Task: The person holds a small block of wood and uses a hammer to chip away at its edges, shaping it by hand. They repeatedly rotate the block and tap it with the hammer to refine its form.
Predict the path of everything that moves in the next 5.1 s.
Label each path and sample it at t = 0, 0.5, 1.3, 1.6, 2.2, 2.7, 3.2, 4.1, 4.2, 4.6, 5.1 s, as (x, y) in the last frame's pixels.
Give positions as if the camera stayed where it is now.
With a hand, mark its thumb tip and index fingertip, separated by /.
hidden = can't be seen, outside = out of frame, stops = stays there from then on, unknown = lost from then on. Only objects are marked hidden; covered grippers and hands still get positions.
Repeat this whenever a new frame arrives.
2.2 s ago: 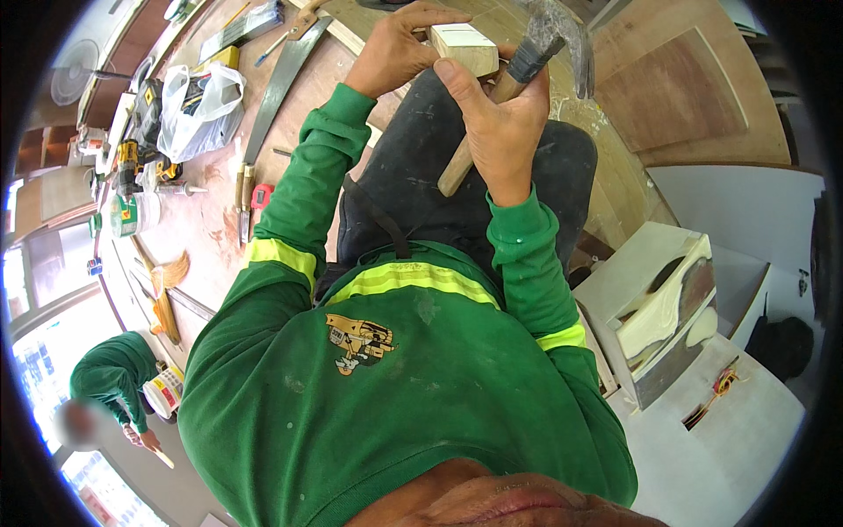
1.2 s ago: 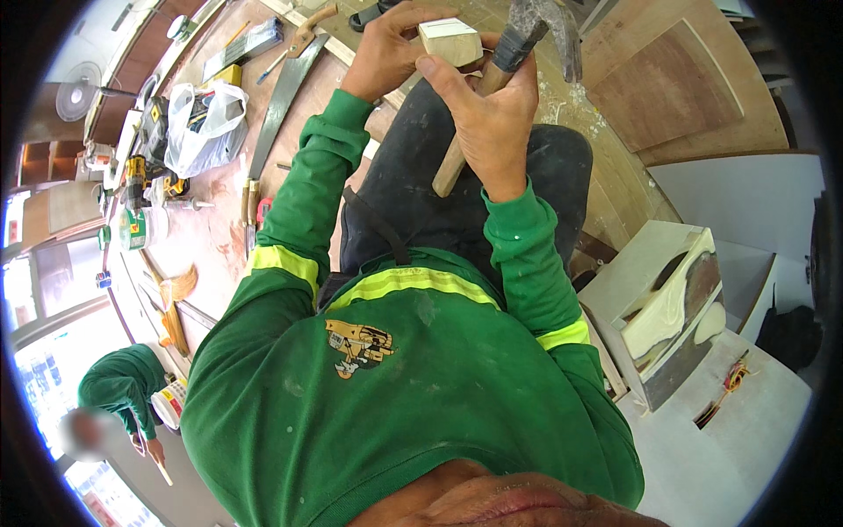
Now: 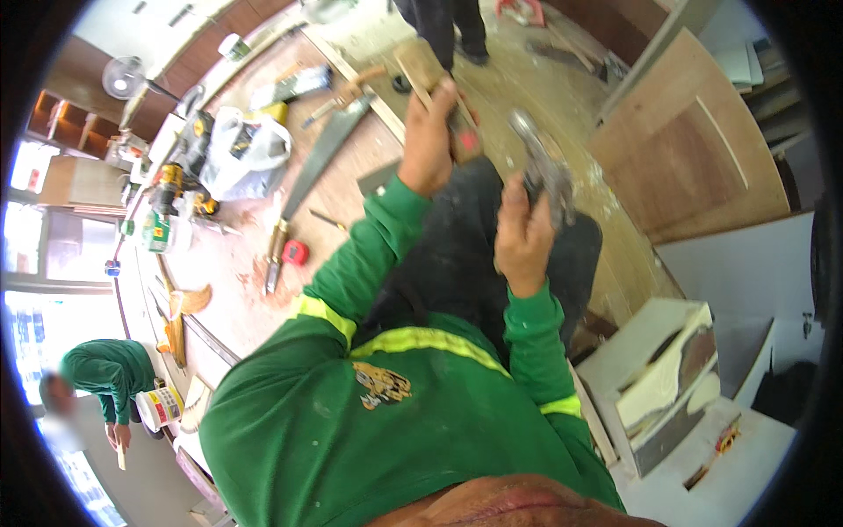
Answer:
claw hammer with wooden handle: (537, 174) (534, 197) (541, 237) (533, 235) (536, 234) (543, 237) (547, 233) (543, 236) (546, 234) (544, 227) (549, 233)
small wooden block plane with white sole: (439, 99) (505, 180) (537, 202) (510, 195) (513, 192) (519, 196) (524, 195) (522, 185) (528, 181) (550, 173) (561, 194)
left hand: (450, 86)/(454, 86) (493, 193)/(507, 162) (524, 234)/(524, 185) (528, 182)/(520, 108) unknown
right hand: (501, 190)/(512, 180) (506, 181)/(518, 163) (575, 185)/(550, 185) (558, 184)/(540, 186) (560, 185)/(547, 190) (568, 194)/(554, 197) (570, 196)/(557, 200) (558, 205)/(550, 199) (561, 205)/(553, 198) (562, 190)/(561, 178) (577, 198)/(573, 181)

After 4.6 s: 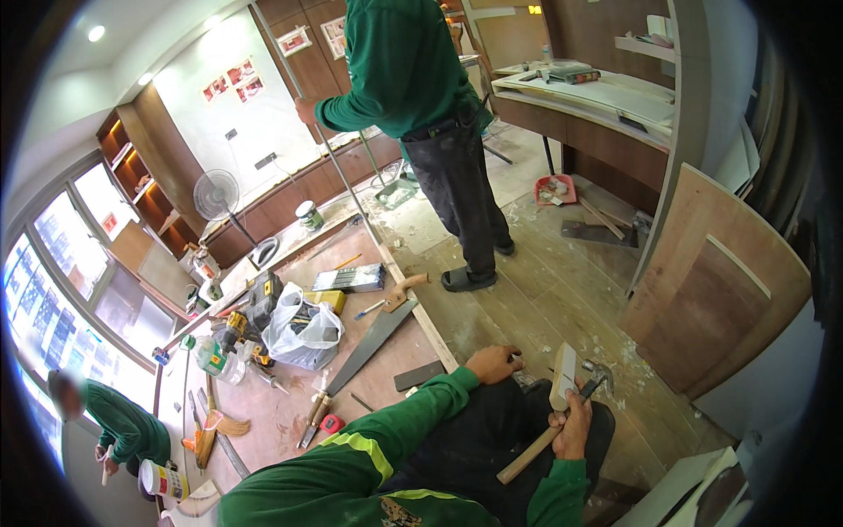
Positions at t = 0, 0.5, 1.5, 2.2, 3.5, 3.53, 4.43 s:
small wooden block plane with white sole: (564, 375) (574, 393) (571, 396) stops
left hand: (522, 363)/(517, 353) (521, 360)/(513, 350) (520, 358)/(512, 350) (520, 359)/(512, 349) (425, 316)/(394, 320) (420, 317)/(392, 322) (524, 367)/(513, 361)

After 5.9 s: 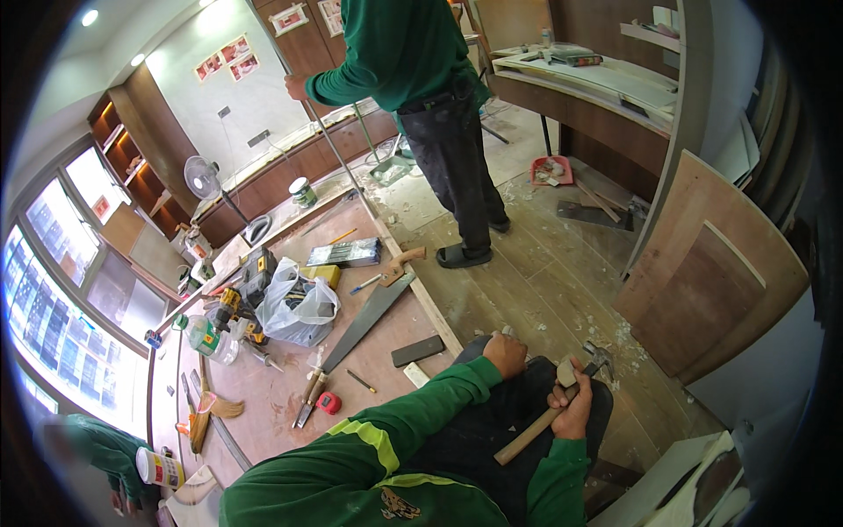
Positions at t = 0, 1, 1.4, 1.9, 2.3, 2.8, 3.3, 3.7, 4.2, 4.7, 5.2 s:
claw hammer with wooden handle: (557, 407) (556, 407) (557, 407) (555, 408) (555, 410) (556, 409) (562, 406) (554, 408) (542, 411) stops
small wooden block plane with white sole: (566, 373) (565, 373) (566, 373) (565, 373) (565, 374) (566, 375) (569, 371) (560, 372) (552, 373) (551, 375) (543, 376)
left hand: (524, 369)/(514, 356) (524, 367)/(514, 356) (523, 368)/(514, 357) (523, 368)/(515, 355) (524, 368)/(516, 356) (524, 368)/(517, 355) (530, 368)/(525, 356) (539, 372)/(546, 354) (536, 381)/(545, 353) (539, 378)/(556, 351) (535, 373)/(547, 356)
right hand: (580, 372)/(574, 358) (578, 372)/(573, 358) (579, 373)/(573, 358) (579, 372)/(573, 358) (579, 373)/(572, 359) (578, 373)/(573, 358) (582, 369)/(575, 356) (574, 371)/(566, 358) (566, 372)/(556, 359) (564, 372)/(553, 359) (553, 368)/(547, 360)

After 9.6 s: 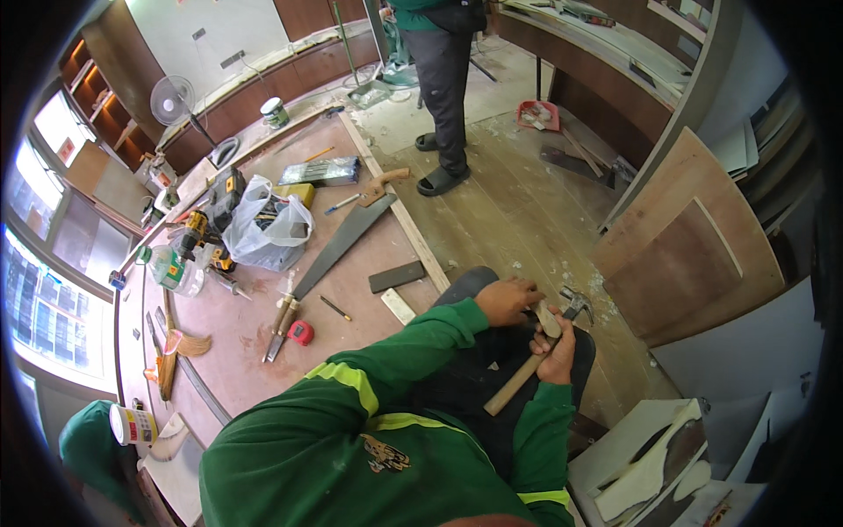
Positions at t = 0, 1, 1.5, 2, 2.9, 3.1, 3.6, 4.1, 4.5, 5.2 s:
small wooden block plane with white sole: (547, 318) (539, 311) (543, 315) (536, 312) (537, 313) (535, 312) (536, 312) (537, 313) (538, 313) (551, 301)
left hand: (524, 318)/(540, 294) (465, 121)/(469, 128) (493, 238)/(484, 236) (503, 286)/(491, 275) (503, 315)/(498, 310) (504, 314)/(499, 309) (505, 316)/(500, 312) (508, 317)/(501, 314) (506, 317)/(500, 313) (529, 276)/(546, 302)

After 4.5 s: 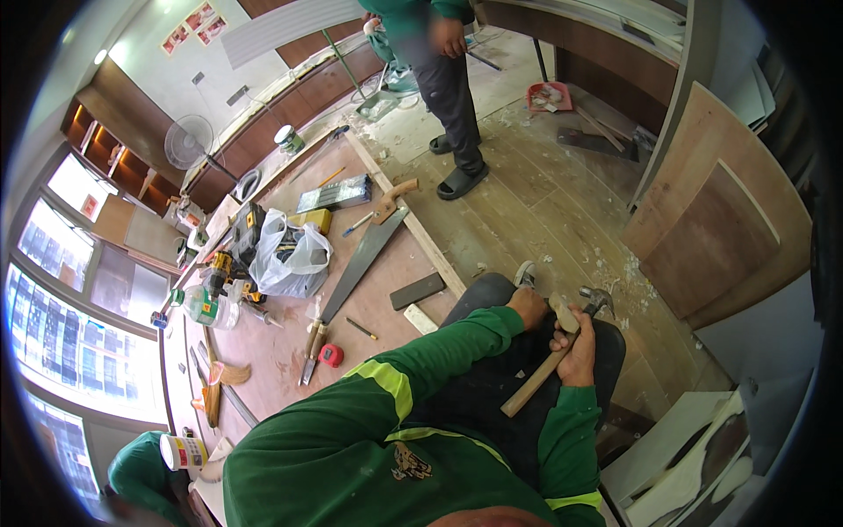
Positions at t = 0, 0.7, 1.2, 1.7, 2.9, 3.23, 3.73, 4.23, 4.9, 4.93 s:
claw hammer with wooden handle: (558, 353) (560, 356) (557, 353) (537, 350) (534, 339) (534, 340) (535, 347) (530, 350) (473, 333) (462, 329)
small wooden block plane with white sole: (564, 314) (573, 301) (548, 303) (508, 291) (523, 293) (523, 292) (521, 295) (519, 296) (431, 286) (416, 282)
left hand: (536, 318)/(530, 314) (547, 277)/(571, 300) (524, 271)/(557, 292) (482, 259)/(504, 243) (503, 270)/(533, 266) (503, 270)/(533, 265) (501, 271)/(530, 265) (498, 270)/(528, 264) (432, 282)/(434, 246) (416, 273)/(415, 237)
right hand: (579, 311)/(571, 305) (585, 320)/(582, 299) (554, 336)/(552, 305) (533, 312)/(535, 301) (515, 307)/(535, 290) (515, 307)/(534, 290) (514, 316)/(534, 294) (513, 318)/(533, 295) (437, 330)/(453, 291) (423, 326)/(438, 285)

